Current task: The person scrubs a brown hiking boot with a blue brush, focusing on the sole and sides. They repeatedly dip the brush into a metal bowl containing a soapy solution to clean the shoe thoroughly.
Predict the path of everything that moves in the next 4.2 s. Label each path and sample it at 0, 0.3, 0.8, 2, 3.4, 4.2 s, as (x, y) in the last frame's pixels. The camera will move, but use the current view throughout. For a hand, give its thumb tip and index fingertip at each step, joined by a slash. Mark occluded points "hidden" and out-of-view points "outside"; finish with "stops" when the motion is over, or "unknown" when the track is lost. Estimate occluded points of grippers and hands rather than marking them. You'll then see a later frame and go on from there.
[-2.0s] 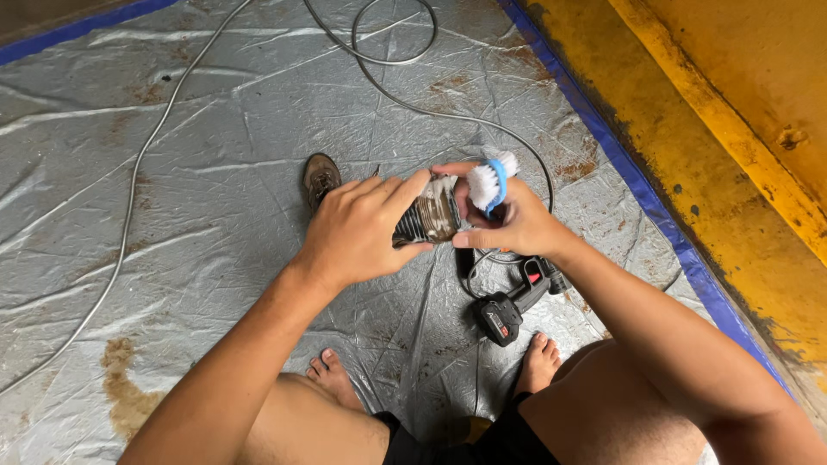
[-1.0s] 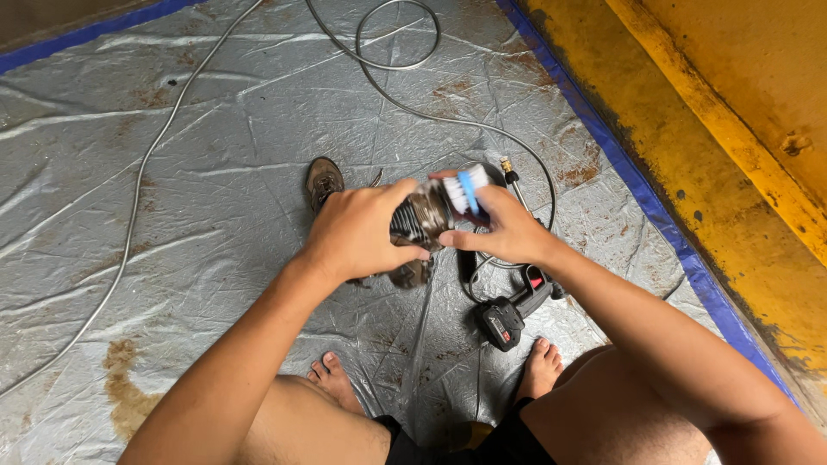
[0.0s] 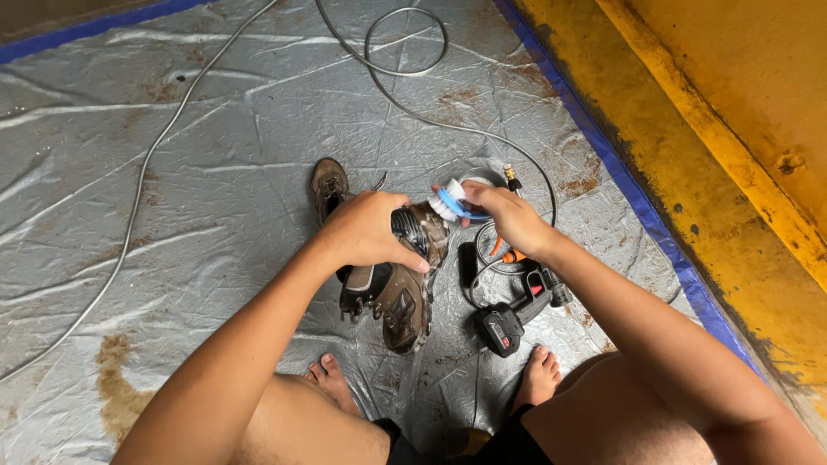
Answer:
blue scrub brush: (472, 208) (477, 207) (495, 203) (507, 171) (511, 187) (522, 164)
left hand: (425, 271)/(413, 226) (429, 264)/(414, 221) (424, 265)/(410, 218) (433, 280)/(420, 238) (422, 241)/(408, 213) (424, 251)/(410, 221)
right hand: (460, 188)/(452, 214) (461, 202)/(444, 211) (461, 197)/(471, 217) (435, 224)/(470, 206) (437, 247)/(469, 227) (441, 206)/(476, 198)

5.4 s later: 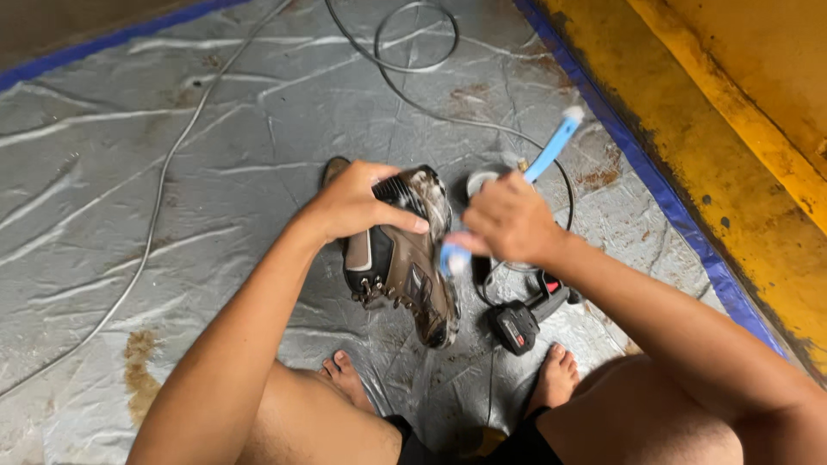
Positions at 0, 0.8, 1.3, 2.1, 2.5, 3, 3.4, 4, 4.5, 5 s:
brown hiking boot: (404, 257) (396, 248) (394, 250) (392, 244) (408, 269) (410, 260) (415, 256) (411, 270) (401, 287) (421, 282)
blue scrub brush: (512, 191) (497, 215) (506, 196) (502, 219) (532, 184) (528, 190) (535, 191) (546, 173) (530, 177) (509, 203)
left hand: (429, 230)/(419, 199) (417, 220)/(402, 195) (415, 224)/(399, 200) (408, 214)/(393, 188) (427, 244)/(424, 209) (418, 239)/(419, 198) (425, 233)/(421, 199) (432, 248)/(428, 205) (432, 285)/(432, 237) (427, 309)/(429, 263)
right hand: (447, 243)/(480, 230) (432, 288)/(468, 265) (433, 248)/(473, 239) (438, 283)/(472, 265) (449, 241)/(485, 229) (462, 225)/(489, 221) (463, 231)/(494, 219) (467, 210)/(502, 202) (456, 226)/(493, 220) (451, 231)/(482, 230)

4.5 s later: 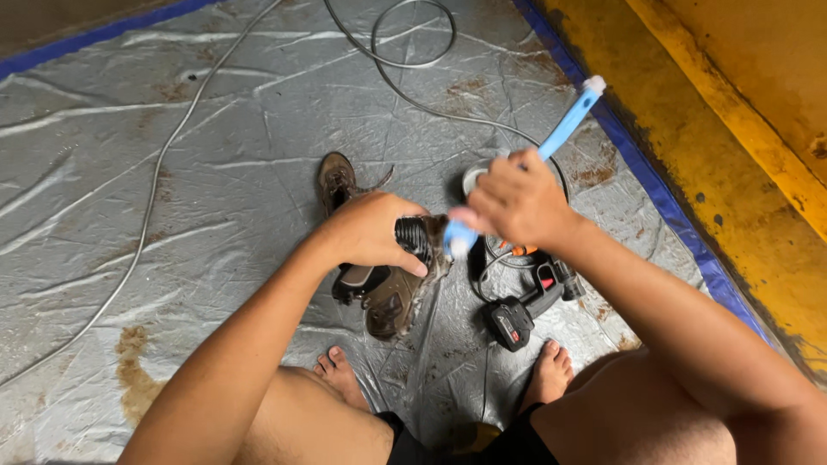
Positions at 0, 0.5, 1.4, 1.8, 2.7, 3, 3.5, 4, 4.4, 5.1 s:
brown hiking boot: (395, 278) (415, 273) (413, 267) (407, 264) (412, 272) (403, 272) (414, 242) (422, 234) (447, 206) (416, 239)
blue scrub brush: (523, 168) (503, 194) (503, 185) (491, 204) (508, 186) (488, 210) (479, 206) (481, 214) (502, 188) (513, 175)
left hand: (426, 276)/(427, 229) (420, 300)/(423, 254) (410, 288)/(420, 251) (405, 288)/(420, 251) (407, 295)/(414, 260) (405, 300)/(419, 260) (401, 270)/(432, 224) (412, 254)/(433, 202) (461, 213)/(407, 135) (431, 229)/(421, 129)
right hand: (449, 216)/(487, 211) (445, 221)/(476, 222) (446, 208)/(475, 210) (435, 232)/(466, 236) (444, 211)/(475, 216) (428, 250)/(459, 251) (477, 156)/(442, 204) (444, 260)/(449, 241) (445, 198)/(472, 190) (470, 174)/(454, 153)

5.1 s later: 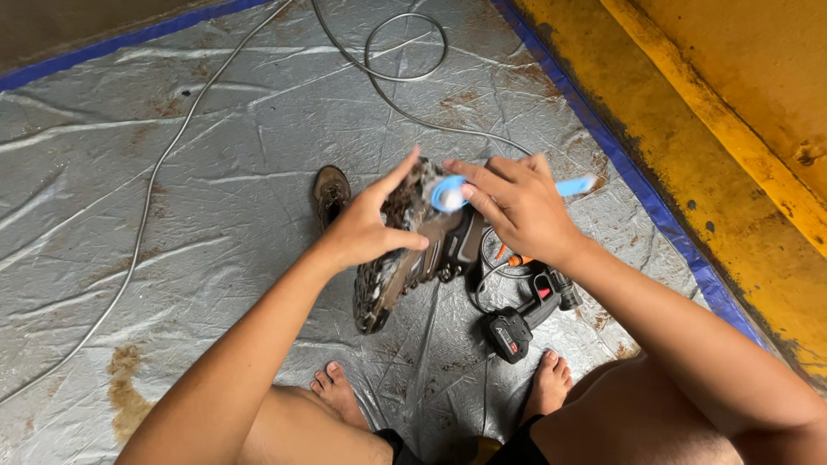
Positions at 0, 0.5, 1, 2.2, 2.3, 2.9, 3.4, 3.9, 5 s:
brown hiking boot: (413, 254) (424, 270) (424, 281) (428, 272) (429, 272) (430, 269) (435, 255) (432, 260) (429, 262)
blue scrub brush: (509, 190) (521, 165) (496, 196) (513, 177) (515, 175) (513, 166) (493, 173) (516, 160) (516, 166)
left hand: (429, 244)/(417, 145) (440, 262)/(440, 174) (441, 275)/(443, 187) (442, 262)/(437, 175) (445, 263)/(439, 175) (441, 258)/(434, 175) (447, 238)/(430, 155) (440, 248)/(429, 159) (446, 248)/(429, 162)
right hand: (466, 189)/(450, 168) (456, 183)/(498, 178) (443, 218)/(479, 208) (462, 185)/(493, 188) (469, 179)/(497, 187) (463, 173)/(495, 177) (446, 177)/(476, 184) (464, 165)/(494, 172) (465, 171)/(493, 178)

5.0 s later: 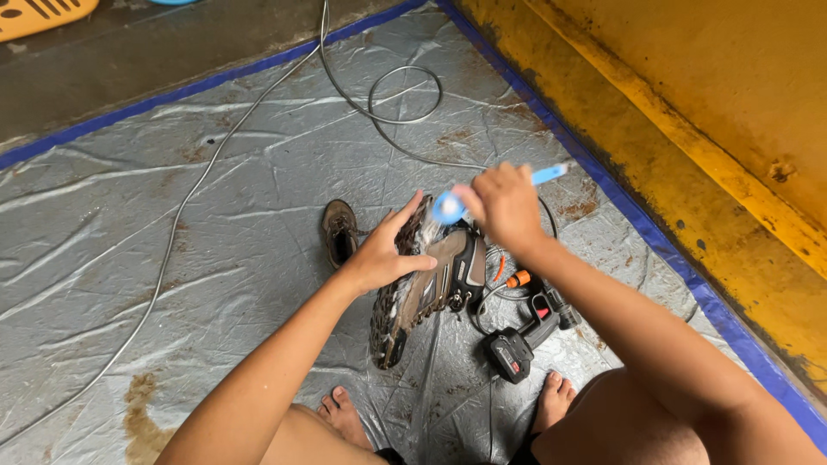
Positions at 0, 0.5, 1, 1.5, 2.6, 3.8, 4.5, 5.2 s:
brown hiking boot: (424, 276) (421, 278) (418, 245) (431, 251) (414, 259) (404, 313) (406, 296) (408, 304)
blue scrub brush: (499, 190) (485, 200) (476, 204) (507, 184) (457, 247) (458, 344) (457, 325) (463, 318)
left hand: (439, 262)/(423, 188) (437, 264)/(418, 192) (423, 243)/(389, 190) (441, 250)/(397, 203) (398, 261)/(368, 276) (411, 330)/(394, 332) (402, 314)/(398, 330) (402, 315)/(399, 332)
right hand: (454, 195)/(481, 201) (442, 204)/(467, 210) (465, 187)/(461, 207) (458, 184)/(492, 187) (442, 238)/(452, 253) (438, 346)/(422, 339) (450, 326)/(421, 321) (456, 322)/(426, 315)

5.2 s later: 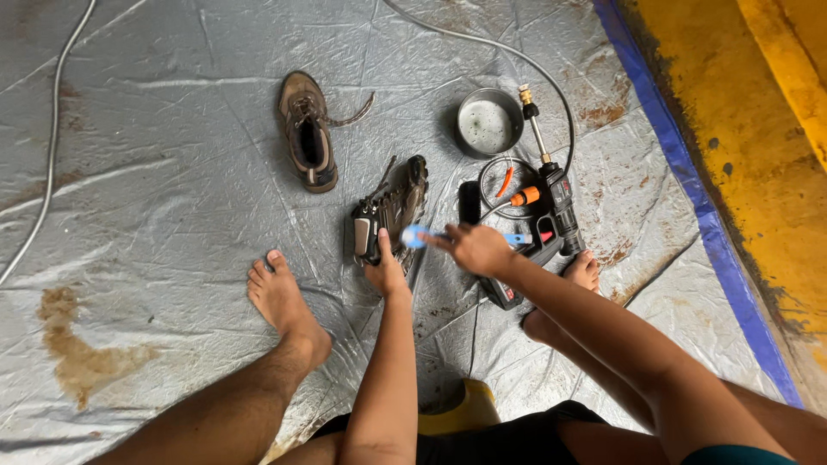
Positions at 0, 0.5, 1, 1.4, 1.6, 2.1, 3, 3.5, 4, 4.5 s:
blue scrub brush: (464, 239) (464, 245) (466, 241) (470, 227) (461, 239) (478, 224) (473, 223) (480, 220) (483, 210) (483, 205)
left hand: (387, 228)/(381, 244) (387, 228)/(381, 244) (387, 231)/(384, 248) (385, 228)/(384, 246) (387, 227)/(385, 246) (394, 231)/(353, 249) (423, 254)/(399, 221) (415, 258)/(397, 226) (424, 230)/(411, 201) (426, 228)/(411, 199)
right hand: (454, 243)/(420, 233) (455, 252)/(421, 242) (456, 246)/(417, 236) (451, 230)/(424, 221) (445, 242)/(413, 234) (463, 229)/(432, 211) (460, 229)/(432, 218) (466, 222)/(440, 207) (469, 218)/(440, 203) (469, 215)/(440, 202)

